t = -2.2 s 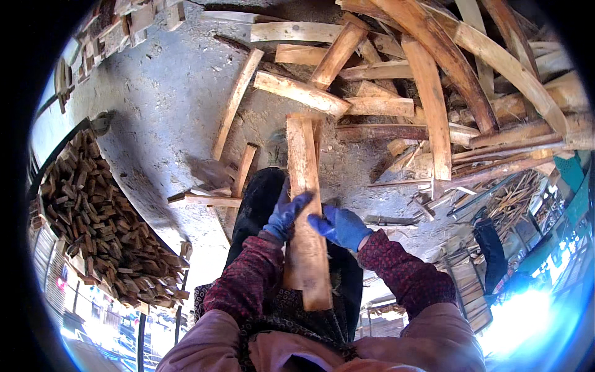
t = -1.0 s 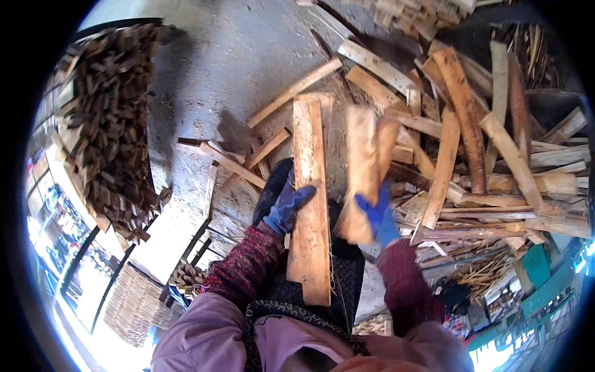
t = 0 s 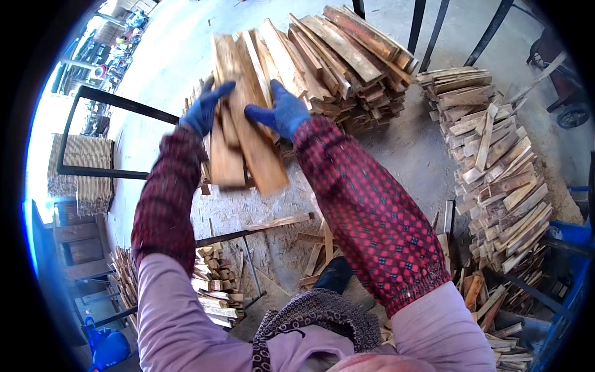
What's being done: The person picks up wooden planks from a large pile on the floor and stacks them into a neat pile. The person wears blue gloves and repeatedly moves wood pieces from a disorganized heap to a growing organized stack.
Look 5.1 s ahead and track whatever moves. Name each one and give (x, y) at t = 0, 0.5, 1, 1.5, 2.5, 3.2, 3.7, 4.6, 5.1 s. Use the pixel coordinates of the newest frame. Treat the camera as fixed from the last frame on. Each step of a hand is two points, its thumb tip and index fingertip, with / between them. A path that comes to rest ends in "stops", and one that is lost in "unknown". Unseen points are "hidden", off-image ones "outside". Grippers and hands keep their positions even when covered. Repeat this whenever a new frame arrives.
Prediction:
long tan plank: (473, 334) (473, 334) (473, 334) outside (456, 360) (456, 362) (454, 365) (456, 354) (443, 332)
reddish brown plank: hidden hidden (438, 365) (438, 365) outside (459, 369) (457, 371) (460, 366) (442, 338)
broad light plank: hidden hidden hidden outside outside outside outside outside (433, 337)
left hand: (226, 91)/(219, 82) (241, 117)/(230, 108) (395, 338)/(399, 332) (468, 352)/(459, 346) (476, 363)/(469, 362) (464, 364)/(452, 364) (459, 369)/(449, 367) (470, 357)/(466, 359) (443, 328)/(433, 328)
right hand: (250, 120)/(278, 92) (393, 304)/(395, 306) (441, 348)/(440, 345) outside outside outside outside outside (501, 347)/(506, 357)

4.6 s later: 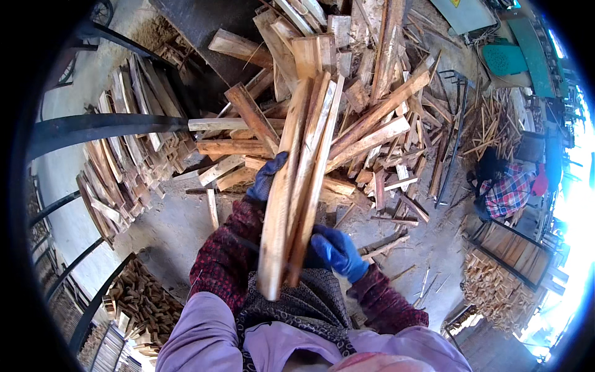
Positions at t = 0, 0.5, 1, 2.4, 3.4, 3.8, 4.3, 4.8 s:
long tan plank: (282, 186) (218, 265) (210, 292) hidden hidden hidden hidden hidden
reddish brown plank: (301, 177) (232, 255) (215, 277) hidden hidden hidden hidden hidden
broad light plank: (315, 181) (244, 253) (224, 271) hidden hidden hidden hidden hidden
thick golden plank: (310, 60) (300, 93) (277, 157) outside outside hidden hidden hidden
slim whitish plank: hidden hidden hidden hidden outside (171, 360) (80, 316) hidden
left hand: (280, 160)/(292, 159) (221, 256)/(231, 258) (209, 283)/(220, 281) outside outside outside/(207, 367) outside/(226, 369) (209, 351)/(208, 342)
right hand: (314, 235)/(309, 217) (282, 55)/(316, 20) (270, 164)/(277, 134) outside outside outside/(194, 367) (138, 344)/(127, 321) (319, 240)/(324, 236)

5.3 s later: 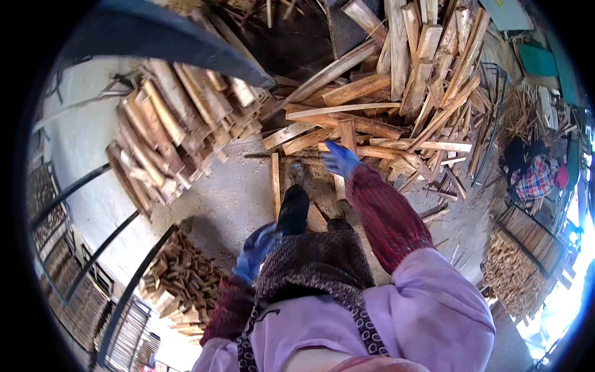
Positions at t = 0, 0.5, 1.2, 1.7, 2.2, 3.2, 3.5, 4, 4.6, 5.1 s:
brown flat plank: (348, 144) (331, 157) hidden hidden hidden hidden hidden hidden hidden hidden
smooth tan plank: hidden hidden (338, 171) (314, 203) (331, 141) (321, 172) (321, 196) (325, 242) (349, 230) (306, 224)
orange bark-covered slab: (346, 123) (346, 123) (346, 123) (327, 122) (311, 176) (310, 180) (309, 199) (316, 245) (340, 230) (301, 226)
narrow tan plank: hidden hidden hidden hidden hidden (329, 184) (329, 196) (331, 239) (354, 231) (310, 223)
narrow pale plank: hidden hidden hidden hidden hidden hidden hidden hidden (360, 232) (315, 226)
long orange plank: hidden (367, 148) (367, 148) (367, 148) (367, 148) (367, 148) (367, 148) (367, 148) (367, 148) (353, 154)
left hand: (270, 238)/(272, 226) (296, 164)/(294, 158) (306, 211)/(302, 213) (318, 191)/(313, 187) (315, 179)/(314, 171) (309, 169)/(321, 175) (313, 192)/(322, 196) (318, 240)/(325, 242) (341, 232)/(340, 234) (299, 230)/(308, 229)
right hand: (331, 141)/(329, 145) (302, 175)/(298, 173) (347, 170)/(344, 168) (363, 144)/(368, 129) (408, 85)/(406, 79) (319, 221)/(318, 213) (347, 215)/(342, 205) (405, 161)/(396, 166) (347, 276)/(338, 274) (371, 167)/(378, 150)

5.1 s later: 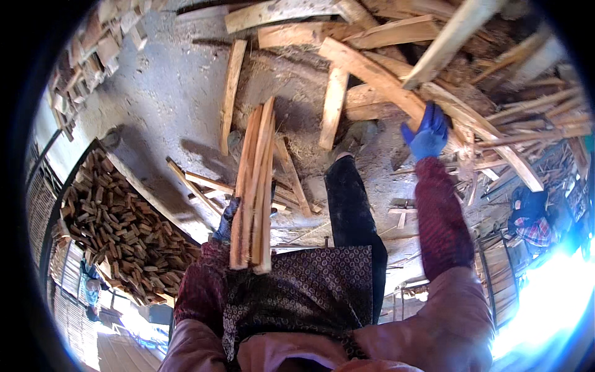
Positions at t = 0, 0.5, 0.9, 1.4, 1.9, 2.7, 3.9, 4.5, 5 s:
smooth tan plank: (251, 186) (261, 193) (214, 218) (120, 321) hidden hidden hidden hidden hidden
orange bark-covered slab: (243, 186) (251, 196) (212, 218) (126, 318) hidden hidden hidden hidden hidden
narrow tan plank: (259, 186) (268, 197) (222, 221) (118, 318) hidden hidden hidden hidden hidden
narrow pale plank: (267, 195) (277, 201) (227, 227) (118, 317) hidden hidden hidden hidden hidden
long orange plank: (386, 88) (313, 172) (209, 242) (109, 331) hidden hidden hidden hidden hidden
short yellowish plank: (334, 105) (334, 105) (334, 105) (334, 105) (334, 105) (334, 105) (302, 154) (295, 155) (286, 158)
long pale plank: (456, 39) (456, 39) (456, 39) (456, 39) (456, 39) (456, 39) (315, 143) (312, 134) (294, 154)
thin brown plank: hidden hidden hidden hidden hidden hidden hidden (319, 150) (305, 156)
dark reddish plank: hidden (379, 118) (379, 118) (379, 118) (379, 118) (379, 118) (379, 118) (379, 118) (385, 152)
left hand: (234, 200)/(255, 194) (237, 213)/(250, 206) (207, 234)/(215, 221) (140, 344)/(138, 328) (70, 241)/(67, 229) (310, 208)/(308, 191) (293, 177)/(300, 165) (291, 178)/(293, 166) (282, 167)/(289, 161)
right hand: (406, 125)/(433, 105) (316, 191)/(329, 170) (210, 251)/(226, 217) (169, 323)/(155, 302) (183, 275)/(184, 262) (344, 135)/(347, 135) (378, 75)/(371, 64) (347, 138)/(342, 128) (392, 138)/(395, 133)

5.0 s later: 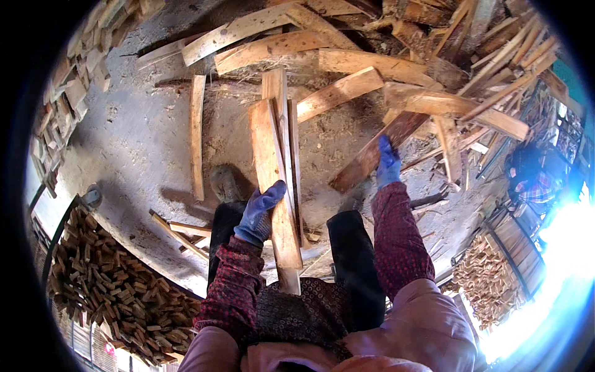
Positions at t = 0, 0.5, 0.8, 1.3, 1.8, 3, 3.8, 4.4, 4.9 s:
short yellowish plank: (274, 184) (278, 182) (271, 184) (45, 154) hidden hidden hidden hidden hidden
long pale plank: (283, 172) (300, 180) (283, 215) hidden hidden hidden hidden hidden hidden
thin brown plank: (296, 172) (302, 173) (290, 183) hidden hidden hidden hidden hidden hidden
long bark-edged plank: (456, 105) (456, 110) (436, 136) (356, 233) (229, 305) (326, 209) (289, 210) (259, 193) (248, 201)
knotty light plank: hidden hidden hidden hidden hidden (332, 152) (296, 157) (264, 135) (262, 144)
short golden plank: hidden hidden hidden hidden (405, 132) (405, 132) (311, 176) (279, 150) (273, 159)
dark reddish plank: (379, 151) (358, 129) (358, 129) (358, 129) (358, 129) (358, 129) (390, 126) (288, 144) (288, 146)
short peach plank: (339, 94) (339, 94) (339, 94) (339, 94) (339, 94) (339, 94) (339, 94) (352, 97) (276, 187)
left hand: (272, 188)/(279, 182) (282, 185)/(288, 179) (283, 197)/(284, 191) unknown
right hand: (382, 137)/(383, 133) (417, 91)/(407, 92) (399, 140)/(393, 131) (325, 244)/(316, 237) (263, 322)/(256, 312) (385, 135)/(405, 130) (387, 110)/(398, 116) (356, 96)/(358, 97) (346, 112)/(333, 109)

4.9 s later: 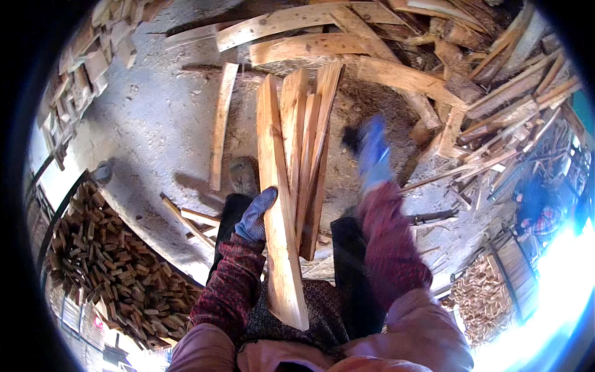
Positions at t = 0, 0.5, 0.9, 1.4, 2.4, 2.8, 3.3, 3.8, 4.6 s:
long bark-edged plank: (280, 205) (274, 240) (145, 357) (86, 351) hidden hidden hidden hidden hidden
knotty light plank: (293, 144) (279, 204) (114, 335) (84, 346) hidden hidden hidden hidden hidden
short golden plank: (308, 163) (291, 216) (124, 338) hidden hidden hidden hidden hidden hidden
dark reddish plank: (319, 149) (309, 182) (121, 321) hidden hidden hidden hidden hidden hidden
short peach plank: (315, 195) (273, 317) hidden hidden hidden hidden hidden hidden hidden
wide orange plank: (407, 78) (403, 227) outside hidden hidden hidden hidden hidden hidden
left hand: (271, 189)/(284, 187) (275, 240)/(283, 226) (151, 370)/(145, 338) (85, 345)/(86, 335) (321, 287)/(332, 261) (545, 116)/(524, 124) (570, 121)/(547, 109) unknown
right hand: (379, 122)/(365, 116) (374, 244)/(375, 239) outside unknown

